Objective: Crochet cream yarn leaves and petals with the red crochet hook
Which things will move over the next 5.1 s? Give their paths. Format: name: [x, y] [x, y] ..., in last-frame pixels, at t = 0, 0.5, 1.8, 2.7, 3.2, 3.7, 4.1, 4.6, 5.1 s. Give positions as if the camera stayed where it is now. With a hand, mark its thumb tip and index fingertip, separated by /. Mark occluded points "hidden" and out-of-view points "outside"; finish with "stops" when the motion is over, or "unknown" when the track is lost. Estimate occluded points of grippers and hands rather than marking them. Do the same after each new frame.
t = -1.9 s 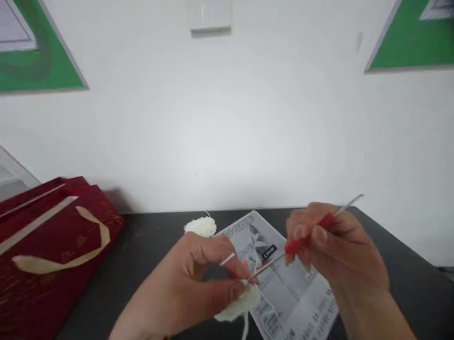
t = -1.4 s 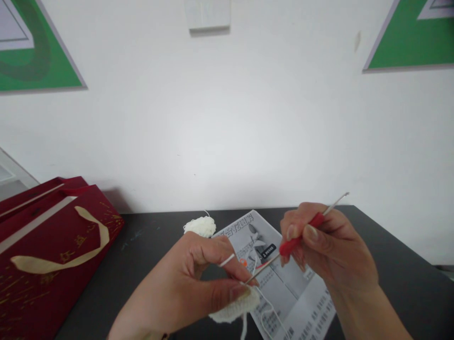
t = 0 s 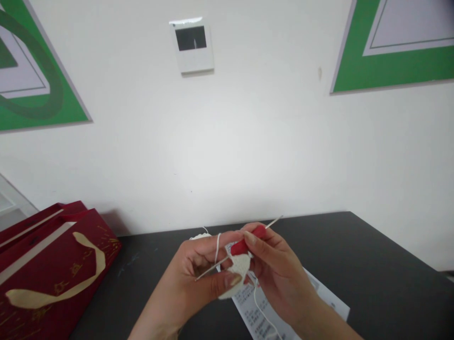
red crochet hook: [245, 244] [260, 246] [281, 237] [297, 241] [279, 232] [272, 233] [277, 227] [275, 226] [252, 257]
cream crocheted leaf with wire stem: [236, 275] [236, 281] [251, 282] [237, 244] [224, 245] [218, 245] [213, 234] [215, 239] [216, 231]
left hand: [242, 279]/[244, 236] [244, 272]/[243, 227] [239, 265]/[226, 285] [255, 229]/[228, 200] [250, 230]/[220, 194] [250, 233]/[220, 195] [241, 230]/[212, 197] [245, 233]/[209, 197] [243, 234]/[219, 201]
right hand: [247, 233]/[244, 237] [242, 260]/[247, 249] [273, 244]/[270, 239] [276, 234]/[273, 235] [276, 223]/[268, 225] [271, 227]/[265, 228] [272, 222]/[265, 221] [272, 220]/[265, 220] [253, 273]/[246, 259]

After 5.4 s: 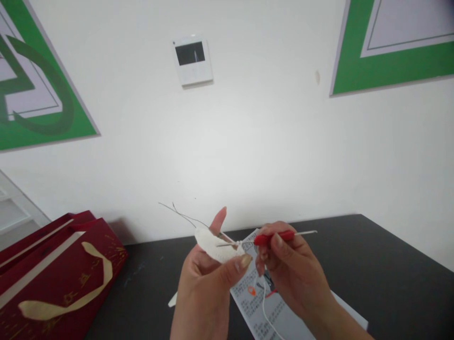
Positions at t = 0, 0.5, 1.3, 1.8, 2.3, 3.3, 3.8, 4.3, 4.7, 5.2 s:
red crochet hook: [273, 238] [287, 236] [333, 272] [293, 273] [263, 274] [271, 286] [292, 273] [315, 260] [333, 250] [282, 229]
cream crocheted leaf with wire stem: [217, 247] [223, 257] [219, 263] [223, 257] [221, 263] [222, 265] [228, 261] [235, 268] [237, 276] [221, 255]
left hand: [246, 249]/[224, 211] [255, 257]/[227, 217] [251, 262]/[242, 267] [245, 247]/[237, 237] [241, 247]/[211, 217] [244, 254]/[222, 220] [247, 254]/[234, 221] [259, 274]/[250, 238] [263, 286]/[256, 251] [247, 249]/[236, 226]
right hand: [272, 234]/[266, 236] [288, 227]/[283, 238] [317, 276]/[302, 274] unknown

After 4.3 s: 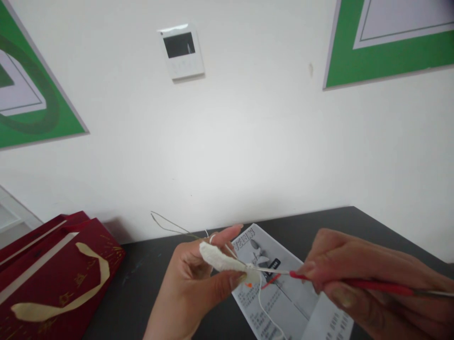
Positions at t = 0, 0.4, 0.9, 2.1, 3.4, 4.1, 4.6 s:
red crochet hook: [303, 251] [320, 241] [274, 223] [280, 230] [295, 259] [299, 281] [308, 278]
cream crocheted leaf with wire stem: [226, 263] [229, 270] [213, 250] [214, 256] [190, 253] [198, 270] [206, 278]
left hand: [250, 267]/[242, 232] [253, 278]/[248, 245] [238, 243]/[228, 221] [237, 238]/[225, 217] [211, 257]/[203, 214] [210, 289]/[220, 232] [213, 324]/[232, 245]

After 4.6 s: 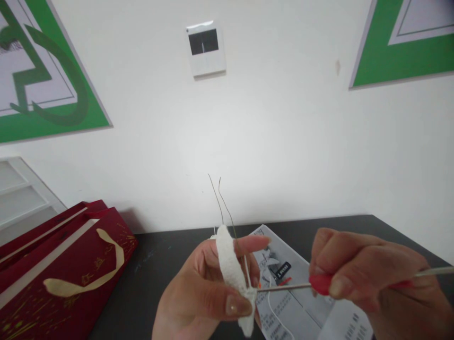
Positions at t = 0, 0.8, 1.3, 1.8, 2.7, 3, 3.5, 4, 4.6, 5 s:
red crochet hook: [348, 281] [307, 236] [307, 236] [315, 243] [335, 261] [345, 272] [343, 270] [343, 277] [349, 283] [358, 296]
cream crocheted leaf with wire stem: [233, 272] [237, 248] [236, 258] [225, 237] [225, 257] [222, 252] [217, 255] [221, 261] [222, 265] [222, 269]
left hand: [244, 316]/[257, 242] [260, 247]/[247, 212] [253, 254]/[254, 225] [245, 239]/[230, 204] [235, 273]/[242, 220] [240, 268]/[237, 221] [242, 267]/[230, 218] [238, 289]/[239, 229] [241, 292]/[238, 233] [245, 293]/[240, 234]
right hand: [354, 287]/[337, 294] [302, 226]/[291, 229] [300, 225]/[291, 229] unknown

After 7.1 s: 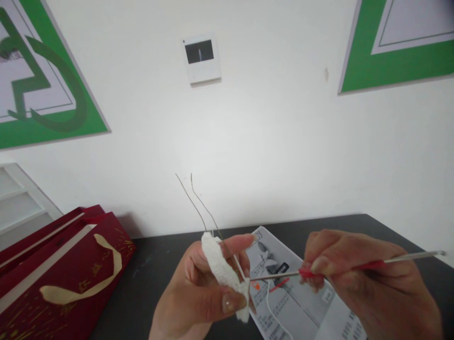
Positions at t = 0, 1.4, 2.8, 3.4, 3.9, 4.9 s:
red crochet hook: [340, 267] [295, 232] [286, 227] [300, 231] [302, 228] [307, 216]
cream crocheted leaf with wire stem: [226, 272] [240, 245] [253, 243] [266, 260] [264, 247] [279, 240]
left hand: [243, 304]/[246, 242] [266, 256]/[255, 224] [259, 228]/[260, 221] [241, 249]/[247, 247] [250, 255]/[259, 234] [204, 212]/[209, 208]
right hand: [333, 274]/[324, 269] [291, 223]/[282, 230] [264, 235]/[266, 229] [279, 246]/[280, 238] [278, 239]/[283, 234] [293, 222]/[294, 223]

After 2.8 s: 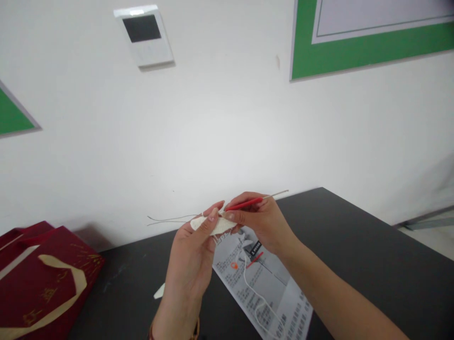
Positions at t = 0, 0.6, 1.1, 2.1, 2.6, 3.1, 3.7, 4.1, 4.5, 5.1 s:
red crochet hook: [244, 204] [254, 205] [256, 202] [261, 191] [250, 201] [251, 201] [252, 204] [252, 206] [249, 213] [258, 201]
cream crocheted leaf with wire stem: [214, 225] [226, 237] [225, 226] [239, 217] [229, 232] [228, 234] [231, 243] [229, 246] [230, 260] [228, 235]
left hand: [220, 210]/[222, 204] [201, 232]/[210, 230] [212, 236]/[223, 216] [176, 207]/[183, 203] [212, 202]/[225, 209] [208, 201]/[225, 207] [216, 212]/[225, 218] [201, 200]/[225, 205] [130, 212]/[149, 199] [211, 245]/[216, 189]
right hand: [224, 215]/[227, 209] [237, 221]/[239, 215] [236, 216]/[241, 210] [249, 199]/[252, 200] [239, 211]/[245, 211] [237, 212]/[243, 212] [238, 218]/[244, 216] [238, 222]/[244, 218] [238, 236]/[241, 225] [239, 218]/[246, 214]

